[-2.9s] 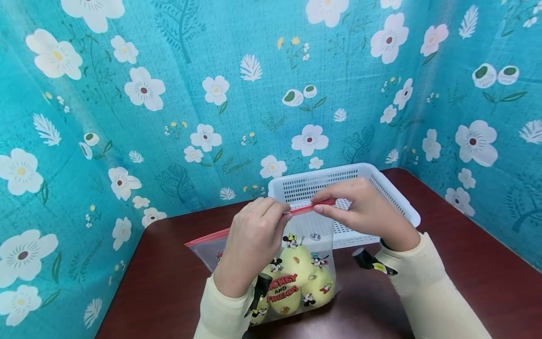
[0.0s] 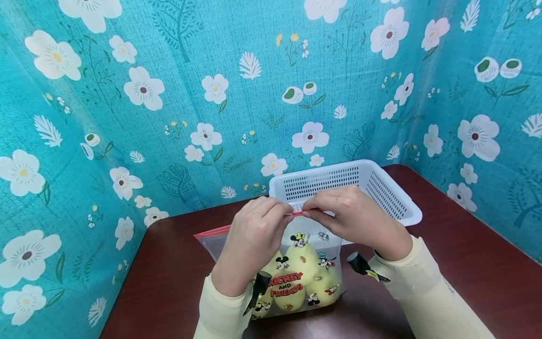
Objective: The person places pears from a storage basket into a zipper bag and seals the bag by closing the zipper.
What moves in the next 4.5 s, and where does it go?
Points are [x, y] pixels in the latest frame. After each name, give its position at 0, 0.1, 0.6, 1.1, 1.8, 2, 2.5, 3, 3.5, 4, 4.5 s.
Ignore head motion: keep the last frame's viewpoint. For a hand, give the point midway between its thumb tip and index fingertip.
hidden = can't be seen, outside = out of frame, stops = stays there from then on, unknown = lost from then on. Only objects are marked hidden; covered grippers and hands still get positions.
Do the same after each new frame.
right hand: [309, 216] [309, 216] [310, 215] [311, 215] [314, 215] [315, 214] [315, 213] [316, 213] [314, 214] [304, 213] [297, 218]

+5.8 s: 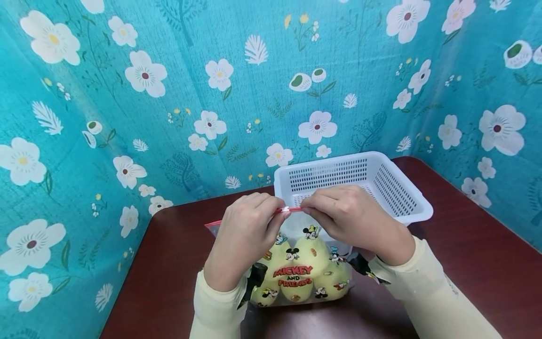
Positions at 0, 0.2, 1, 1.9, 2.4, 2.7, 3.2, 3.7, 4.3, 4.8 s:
Mickey zipper bag of pears: [294, 258] [296, 258] [295, 256] [294, 258] [294, 260] [296, 260] [296, 259] [301, 257] [305, 256] [307, 256]
left hand: [291, 212] [290, 212] [284, 211] [284, 215] [284, 217] [282, 216] [278, 215] stops
right hand: [305, 212] [308, 212] [305, 208] [291, 212] [292, 214] [294, 213] [297, 212] [300, 210] [305, 208] [308, 207]

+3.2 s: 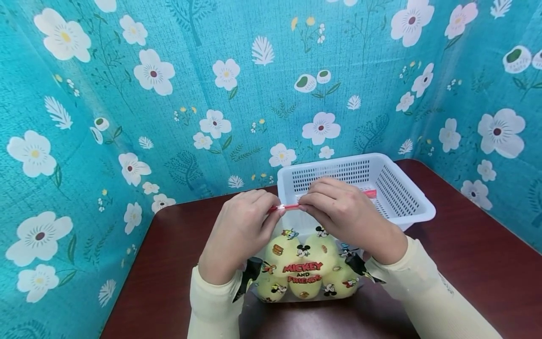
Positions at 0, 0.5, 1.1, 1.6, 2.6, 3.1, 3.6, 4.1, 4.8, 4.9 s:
Mickey zipper bag of pears: [303, 254] [308, 252] [312, 252] [314, 251] [316, 251] [316, 251] [318, 251] [319, 249] [324, 245] [325, 245]
right hand: [304, 208] [307, 206] [312, 205] [315, 204] [307, 206] [299, 209] [301, 209] [304, 207] [309, 203] [310, 203]

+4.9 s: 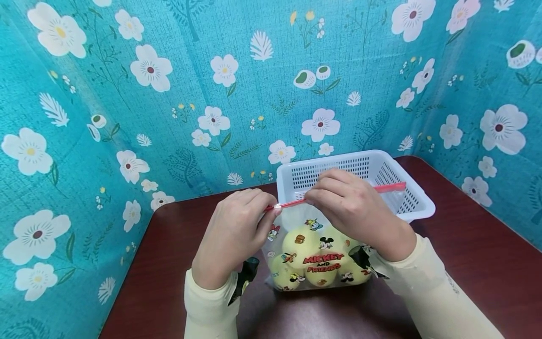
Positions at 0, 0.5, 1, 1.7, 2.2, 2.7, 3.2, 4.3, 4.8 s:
Mickey zipper bag of pears: [324, 243] [326, 242] [325, 245] [325, 244] [327, 243] [329, 242] stops
right hand: [309, 201] [311, 202] [310, 203] [295, 209] [300, 207] [305, 204] [308, 203] [311, 201] [341, 200]

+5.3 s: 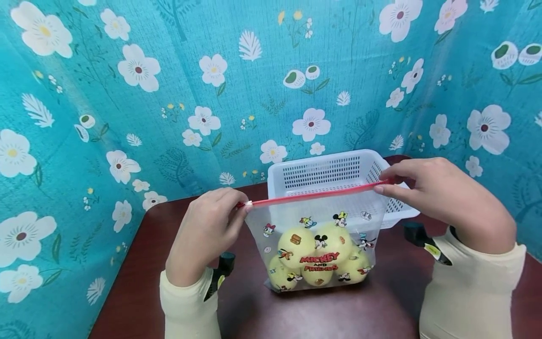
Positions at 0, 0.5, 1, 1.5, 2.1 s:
Mickey zipper bag of pears: [318, 241] [320, 244] [292, 260] [234, 279] [214, 254]
left hand: [254, 208] [252, 213] [212, 228] [149, 251] [151, 214]
right hand: [381, 187] [396, 192] [369, 209] [316, 223] [275, 183]

